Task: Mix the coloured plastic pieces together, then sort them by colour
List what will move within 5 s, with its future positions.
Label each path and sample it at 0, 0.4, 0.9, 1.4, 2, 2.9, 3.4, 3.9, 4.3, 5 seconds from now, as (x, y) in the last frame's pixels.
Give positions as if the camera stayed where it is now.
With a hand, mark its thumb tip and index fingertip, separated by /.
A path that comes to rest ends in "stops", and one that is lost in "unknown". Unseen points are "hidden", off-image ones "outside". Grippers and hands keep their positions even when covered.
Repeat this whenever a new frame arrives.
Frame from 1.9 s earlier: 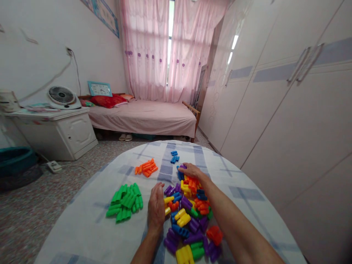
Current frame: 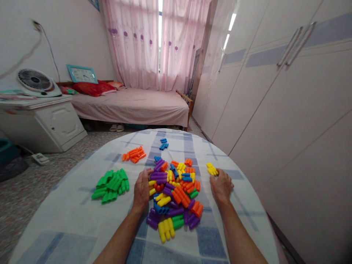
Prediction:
yellow plastic piece: (190, 171) (191, 171) (194, 172) (215, 176) (216, 179) stops
yellow plastic piece: hidden hidden hidden hidden (182, 174) (181, 174) (181, 176) (188, 169) (219, 167) (222, 175)
right hand: (214, 174)/(216, 169) (193, 175)/(192, 171) (199, 174)/(197, 168) (221, 174)/(220, 171) (205, 172)/(203, 169) (181, 178)/(181, 170) (183, 177)/(180, 171) (192, 170)/(192, 162) (222, 168)/(222, 164) (186, 175)/(182, 169)

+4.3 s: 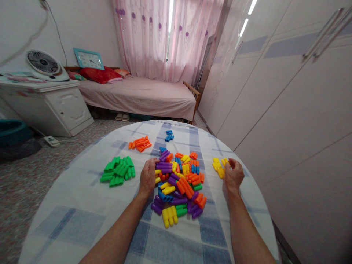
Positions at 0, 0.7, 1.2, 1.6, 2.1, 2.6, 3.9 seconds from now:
yellow plastic piece: (225, 162) (228, 171) stops
yellow plastic piece: (186, 169) (185, 168) (195, 162) (221, 165) stops
yellow plastic piece: (186, 158) (186, 158) (186, 158) (186, 158) (186, 158) (184, 158) (214, 166)
right hand: (227, 164)/(228, 159) (191, 168)/(187, 161) (201, 162)/(199, 159) (227, 165)/(226, 163) (195, 162)/(195, 156) (182, 159)/(183, 156) (205, 170)/(201, 166)

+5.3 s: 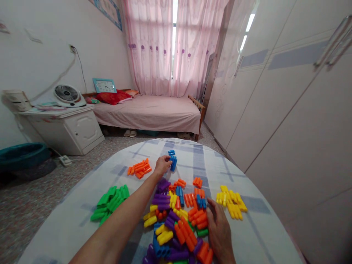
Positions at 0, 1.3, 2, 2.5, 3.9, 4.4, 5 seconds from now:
blue plastic piece: (173, 164) (181, 160) stops
blue plastic piece: (180, 195) (185, 191) (179, 154) stops
blue plastic piece: (201, 202) (201, 202) (201, 202) (202, 198) (172, 159) stops
bunch of purple plastic pieces: (161, 202) (161, 202) (161, 202) (161, 202) (149, 203) (143, 211) (128, 247)
left hand: (172, 161)/(173, 158) (181, 187)/(182, 185) (179, 169)/(180, 165) (198, 194)/(199, 192) (153, 201)/(154, 192) (149, 213)/(150, 197) (133, 256)/(136, 231)

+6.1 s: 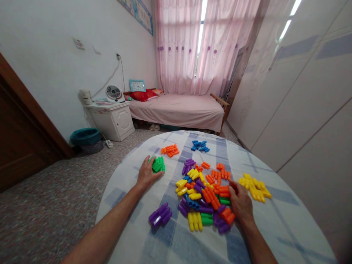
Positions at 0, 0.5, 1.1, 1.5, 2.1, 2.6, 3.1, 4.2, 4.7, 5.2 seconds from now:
bunch of purple plastic pieces: (160, 216) (160, 216) (160, 216) (160, 216) (160, 216) (160, 216) (165, 212) (148, 217) stops
purple plastic piece: (189, 164) (189, 164) (189, 164) (189, 164) (191, 162) (169, 177) (164, 198) (154, 203) stops
small purple plastic piece: hidden (185, 170) (185, 170) (185, 170) (185, 170) (185, 170) (185, 170) (174, 170) (149, 191) (151, 190)
left hand: (162, 172)/(155, 158) (176, 159)/(171, 145) (174, 156)/(173, 143) (173, 154)/(168, 152) (192, 166)/(191, 161) (170, 182)/(173, 172) (166, 219)/(171, 196) (172, 176)/(177, 167) (146, 188)/(150, 177) (163, 171)/(158, 154)

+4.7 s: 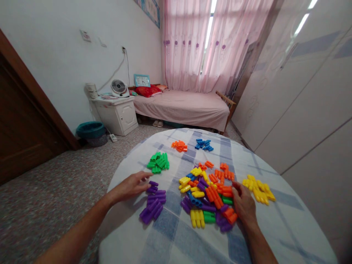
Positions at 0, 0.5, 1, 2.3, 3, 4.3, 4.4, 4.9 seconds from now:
green plastic piece: hidden hidden hidden (190, 179) (220, 182) (162, 157) (161, 157) hidden
left hand: (150, 183)/(154, 173) (167, 168)/(162, 151) (183, 172)/(186, 165) (185, 185)/(187, 174) (214, 193)/(217, 183) (166, 161)/(164, 159) (161, 161)/(160, 159) (178, 176)/(179, 172)
right hand: (234, 188)/(232, 183) (234, 188)/(232, 183) (234, 188)/(232, 183) (236, 187)/(234, 181) (217, 184)/(213, 181) (245, 189)/(238, 185) (244, 189)/(237, 186) (240, 190)/(234, 186)

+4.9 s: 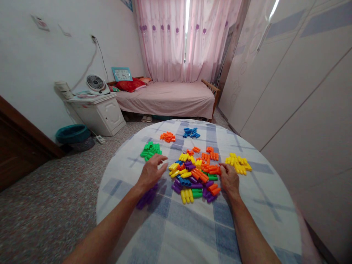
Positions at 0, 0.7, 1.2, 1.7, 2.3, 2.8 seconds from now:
left hand: (166, 164)/(167, 160) (190, 195)/(195, 188) (198, 198)/(200, 196) stops

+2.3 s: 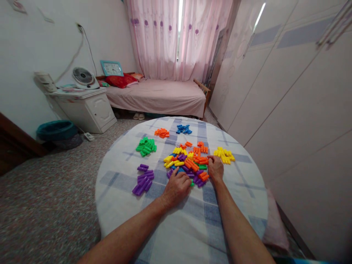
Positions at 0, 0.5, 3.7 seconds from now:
green plastic piece: (192, 184) hidden (150, 156)
left hand: (191, 185)/(192, 185) (190, 184)/(191, 182) (166, 163)/(166, 155)

